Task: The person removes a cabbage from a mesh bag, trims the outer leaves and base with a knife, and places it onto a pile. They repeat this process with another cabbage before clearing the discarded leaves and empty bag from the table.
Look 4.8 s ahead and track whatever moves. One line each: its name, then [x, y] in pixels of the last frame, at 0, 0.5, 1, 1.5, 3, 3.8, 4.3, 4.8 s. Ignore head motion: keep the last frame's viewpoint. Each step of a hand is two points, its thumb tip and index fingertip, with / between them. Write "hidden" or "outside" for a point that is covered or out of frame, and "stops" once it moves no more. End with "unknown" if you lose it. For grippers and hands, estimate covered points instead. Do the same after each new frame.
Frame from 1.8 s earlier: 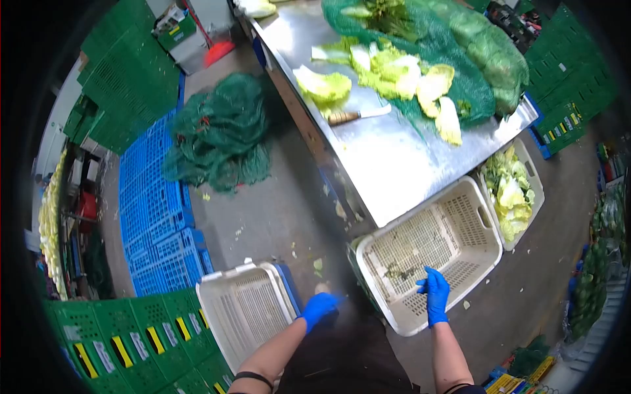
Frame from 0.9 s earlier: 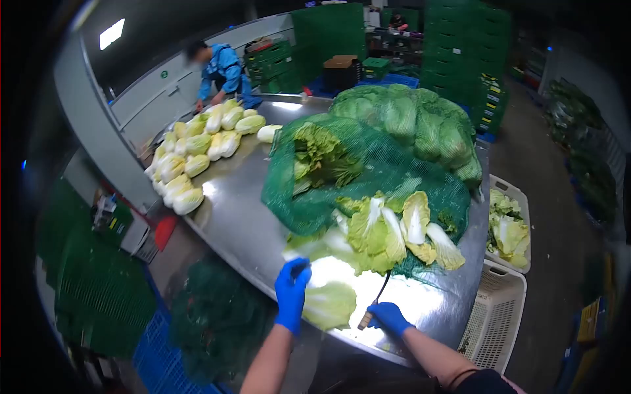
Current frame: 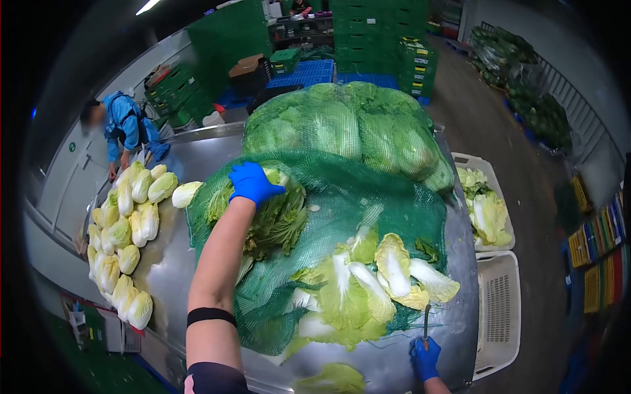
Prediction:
curved knife with wooden handle: [426, 329] [418, 329] [467, 343] [449, 351] hidden [443, 343] [449, 335] [458, 336]
napa cabbage: [274, 202] [284, 231] [416, 364] [415, 357] [444, 359] [425, 369] [429, 365] [431, 362]
left hand: [283, 193]/[256, 170] [300, 249]/[280, 198] [421, 372]/[425, 333] [419, 365]/[418, 329] [436, 381]/[440, 340] [376, 346]/[355, 322] [430, 366]/[431, 341] [412, 355]/[402, 337]
right hand: [418, 341]/[415, 345] [414, 343]/[414, 345] [466, 362]/[465, 357] [453, 367]/[453, 362] [458, 370]/[470, 347] [436, 372]/[437, 350] [441, 363]/[441, 345] [445, 363]/[448, 347]

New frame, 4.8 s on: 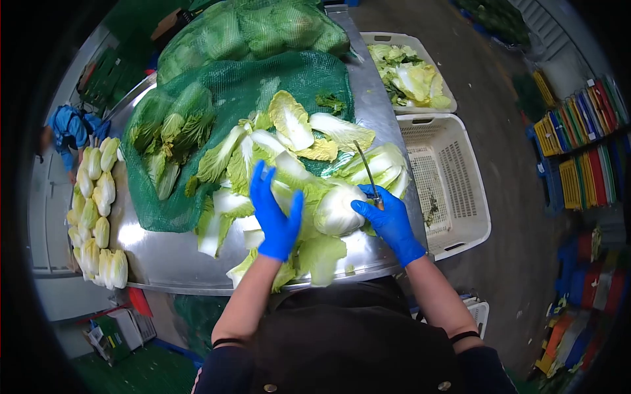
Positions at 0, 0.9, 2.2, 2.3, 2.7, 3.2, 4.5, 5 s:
curved knife with wooden handle: [371, 178] [344, 186] [344, 171] [345, 192] [365, 179] hidden hidden [246, 245]
napa cabbage: [338, 209] [318, 232] [307, 258] [313, 249] [315, 221] [292, 208] [75, 228] [79, 233]
bunch of loose cabbage leaves: [381, 171] [381, 171] [381, 171] [381, 171] [381, 171] [381, 171] hidden [258, 266]
left hand: [303, 196]/[278, 171] [290, 201]/[313, 185] [280, 221]/[334, 221] [282, 206]/[328, 207] [264, 190]/[309, 175] [299, 227]/[265, 177] [67, 246]/[68, 237] [90, 223]/[93, 212]
right hand: [353, 207]/[359, 191] [335, 206]/[333, 172] [345, 203]/[341, 171] [340, 208]/[338, 179] [352, 215]/[346, 199] [320, 269]/[319, 272] [254, 223]/[255, 228] [250, 258]/[248, 255]

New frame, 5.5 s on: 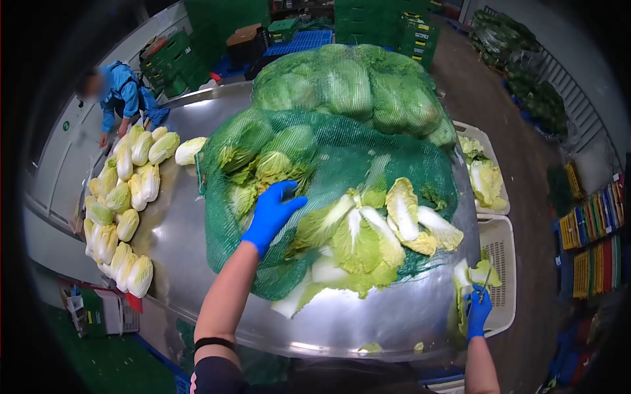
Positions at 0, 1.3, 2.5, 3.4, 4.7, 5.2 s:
curved knife with wooden handle: [485, 286] [357, 170] [433, 309] [423, 297] [443, 267] [454, 259]
napa cabbage: [284, 160] [325, 171] [396, 300] [396, 294] [411, 290] [420, 283]
left hand: [301, 203]/[294, 186] [312, 160]/[313, 160] [394, 313]/[394, 274] [392, 307]/[390, 269] [386, 260]/[380, 243] [376, 290]/[370, 273]
right hand: [471, 294]/[470, 289] [347, 183]/[349, 179] [432, 316]/[433, 313] [419, 302]/[422, 296] [431, 292]/[434, 273] [445, 278]/[443, 265]

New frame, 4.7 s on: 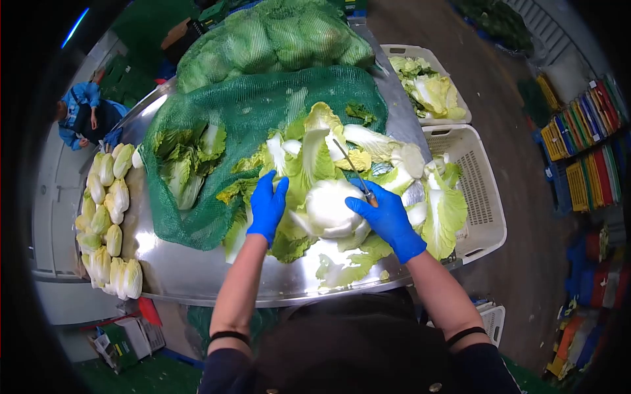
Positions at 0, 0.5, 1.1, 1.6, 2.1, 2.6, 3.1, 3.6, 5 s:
curved knife with wooden handle: [357, 173] [373, 164] [365, 173] [355, 164] [352, 159] [344, 168] [325, 149] [329, 193] [364, 228]
napa cabbage: [333, 208] [345, 199] [339, 199] [339, 206] [332, 197] [321, 190] [307, 205] [314, 224] [312, 226]
left hand: [296, 181]/[288, 167] [302, 217]/[296, 202] [326, 154]/[335, 166] [323, 166]/[329, 177] [322, 197]/[311, 184] [326, 220]/[293, 191] [308, 207]/[291, 174] [297, 222]/[299, 194] [322, 253]/[293, 204]
right hand: [345, 203]/[353, 184] [364, 186]/[366, 174] [356, 193]/[362, 177] [358, 188]/[358, 176] [357, 180]/[362, 176] [349, 179]/[356, 177] [344, 163]/[348, 157] [335, 216]/[341, 188] [345, 254]/[352, 224]

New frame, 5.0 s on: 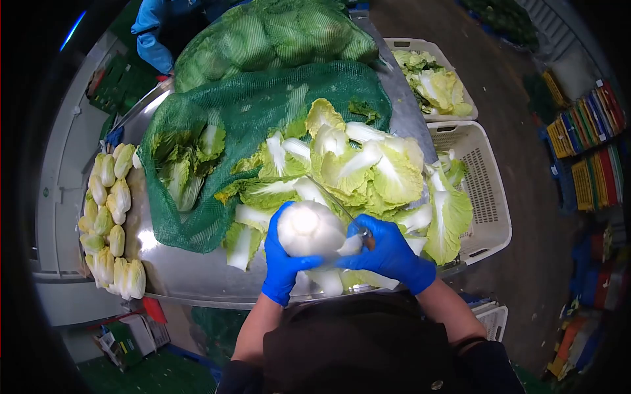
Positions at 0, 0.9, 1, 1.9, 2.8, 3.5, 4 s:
curved knife with wooden handle: [365, 236] [359, 247] [365, 215] [425, 150] [358, 237] [348, 231] [390, 240]
napa cabbage: [311, 233] [292, 222] [293, 214] [339, 267] [328, 273] [305, 256] [309, 253]
left hand: [321, 262]/[292, 210] [229, 227]/[258, 198] [217, 243]/[260, 197] [317, 261]/[336, 232] [307, 260]/[330, 249] [300, 269]/[293, 233] [323, 277]/[297, 229]
right hand: [344, 263]/[352, 232] [344, 274]/[346, 211] [342, 272]/[342, 211] [400, 164]/[398, 169] [371, 244]/[383, 248] [334, 268]/[340, 246] [364, 287]/[359, 270]

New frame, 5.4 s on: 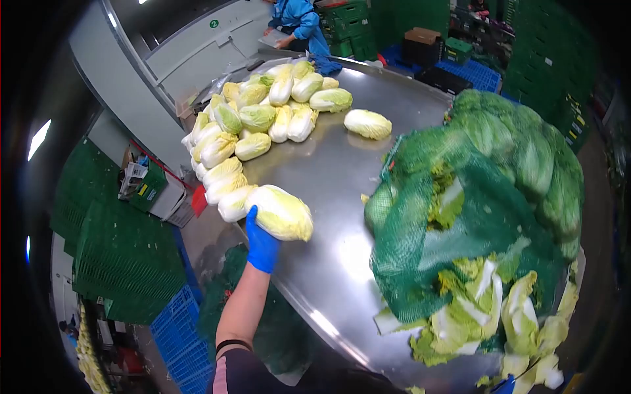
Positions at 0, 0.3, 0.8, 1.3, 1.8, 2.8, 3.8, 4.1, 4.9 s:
curved knife with wooden handle: hidden hidden hidden [493, 363] [489, 364] [487, 365] [509, 320] [503, 301] [553, 308]
napa cabbage: [280, 213] [254, 146] [234, 85] stops
leafy napa cabbage: hidden hidden hidden [469, 204] [439, 212] [429, 217] [458, 245] [442, 237] [518, 254]

